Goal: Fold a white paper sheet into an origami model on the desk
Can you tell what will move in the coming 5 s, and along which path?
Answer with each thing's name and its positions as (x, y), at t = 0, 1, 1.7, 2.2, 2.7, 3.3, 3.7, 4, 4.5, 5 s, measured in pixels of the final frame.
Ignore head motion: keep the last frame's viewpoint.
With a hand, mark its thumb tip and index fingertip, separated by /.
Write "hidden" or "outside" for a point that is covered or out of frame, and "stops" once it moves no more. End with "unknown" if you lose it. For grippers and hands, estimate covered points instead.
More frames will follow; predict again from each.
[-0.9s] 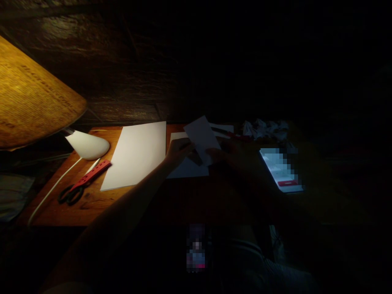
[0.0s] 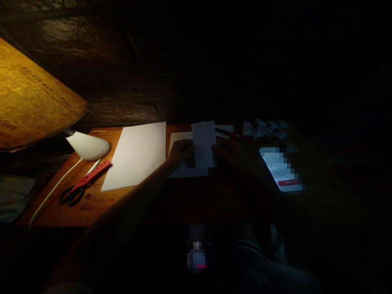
small folded white paper: (205, 145) (206, 146) (206, 149) (205, 151) (204, 153) stops
left hand: (198, 147)/(191, 153) (200, 148)/(197, 148) (198, 147)/(196, 145) (192, 145)/(200, 146) (206, 153)/(206, 148) (205, 152)/(202, 154) (205, 152)/(199, 155) (206, 152)/(200, 155) (206, 152)/(200, 156) (204, 149)/(200, 150)
right hand: (211, 146)/(215, 152) (213, 144)/(217, 149) (215, 144)/(218, 145) (210, 155)/(211, 144) (210, 154)/(211, 154) (209, 152)/(213, 155) (210, 151)/(210, 155) stops

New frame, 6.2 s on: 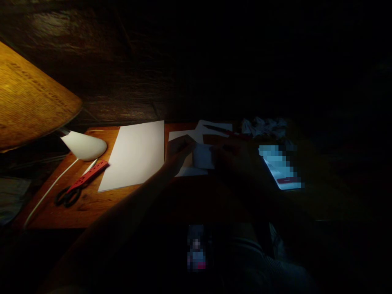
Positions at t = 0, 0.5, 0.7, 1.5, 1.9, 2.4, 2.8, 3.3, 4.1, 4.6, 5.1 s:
small folded white paper: (203, 156) (203, 158) (202, 160) (205, 158) (205, 161) (207, 170) (208, 165) (209, 164) (208, 160) stops
left hand: (196, 146)/(193, 150) (197, 148)/(190, 153) (199, 151)/(191, 154) (202, 148)/(195, 154) (203, 150)/(194, 156) (209, 159)/(201, 163) (207, 154)/(197, 160) (207, 154)/(198, 161) (203, 151)/(197, 156) (201, 149)/(197, 154) (198, 148)/(196, 153)

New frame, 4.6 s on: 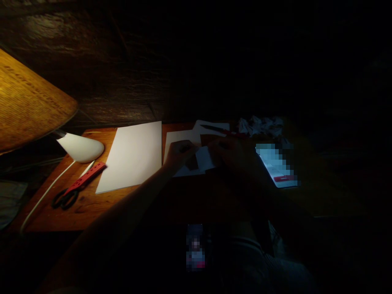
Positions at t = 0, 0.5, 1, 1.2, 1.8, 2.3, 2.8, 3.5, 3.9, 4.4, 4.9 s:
small folded white paper: (205, 158) (203, 158) (202, 157) (201, 158) (200, 159) (199, 155) (199, 154) (202, 149) (203, 151) stops
left hand: (198, 149)/(194, 154) (195, 148)/(193, 152) (202, 152)/(199, 154) (200, 153)/(198, 155) (200, 150)/(195, 155) (196, 146)/(191, 151) (194, 145)/(190, 147) (191, 143)/(192, 137) (194, 146)/(196, 141) (192, 145)/(194, 141) (195, 145)/(198, 144)
right hand: (210, 145)/(210, 149) (208, 146)/(209, 152) (205, 150)/(205, 152) (203, 152)/(204, 155) (206, 149)/(206, 151) (209, 145)/(209, 148) (209, 145)/(210, 148) (211, 143)/(213, 149) (212, 140)/(208, 148) (210, 144)/(207, 143) (214, 148)/(209, 146)

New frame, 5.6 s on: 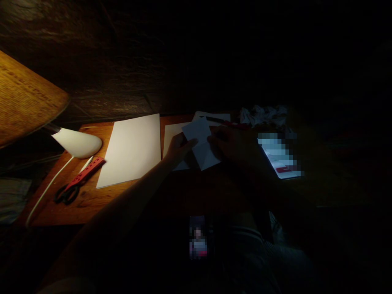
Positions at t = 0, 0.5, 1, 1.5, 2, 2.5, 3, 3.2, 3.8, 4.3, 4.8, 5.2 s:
small folded white paper: (202, 144) (200, 144) (202, 145) (201, 145) (198, 143) (197, 148) (201, 150) (203, 151) (204, 167) (204, 163) stops
left hand: (199, 141)/(197, 136) (198, 138)/(195, 134) (199, 140)/(197, 137) (198, 137)/(193, 145) (195, 132)/(191, 139) (184, 124)/(193, 134) (199, 141)/(197, 132) (201, 140)/(196, 136) (209, 152)/(201, 159) (208, 151)/(198, 160) (208, 153)/(195, 158) (209, 154)/(195, 157)
right hand: (208, 138)/(209, 138) (208, 140)/(205, 139) (207, 138)/(204, 138) (207, 141)/(205, 133) (206, 138)/(205, 127) (200, 145)/(198, 140) (204, 142)/(200, 135) (203, 140)/(204, 143) (203, 142)/(206, 145) (206, 138)/(209, 144) stops

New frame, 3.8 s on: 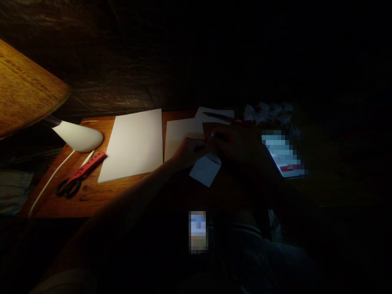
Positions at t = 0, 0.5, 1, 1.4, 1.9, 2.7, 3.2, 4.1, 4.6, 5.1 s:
right hand: (207, 138)/(209, 142) (210, 134)/(212, 141) (211, 133)/(216, 140) (210, 133)/(215, 141) (211, 134)/(215, 141) (213, 131)/(214, 136) (214, 131)/(217, 136) (218, 129)/(221, 134) (215, 129)/(218, 134) (214, 129)/(219, 135)

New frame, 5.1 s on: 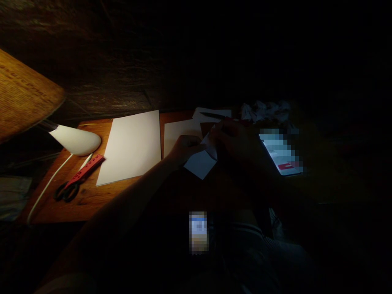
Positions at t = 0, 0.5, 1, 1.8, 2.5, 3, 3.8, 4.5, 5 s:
small folded white paper: (203, 157) (201, 152) (201, 148) (201, 142) (200, 141) (200, 145) (203, 156) stops
left hand: (208, 148)/(198, 151) (204, 143)/(196, 148) (205, 139)/(193, 146) (201, 135)/(189, 143) (199, 134)/(189, 141) (201, 136)/(191, 144) (207, 147)/(197, 150) (209, 148)/(198, 153) (207, 147)/(198, 153)
right hand: (212, 130)/(216, 135) (205, 134)/(211, 142) (202, 134)/(212, 144) (204, 136)/(212, 143) (207, 135)/(212, 143) (205, 137)/(212, 145) (202, 137)/(211, 143) (206, 137)/(213, 141) (206, 139)/(211, 140)

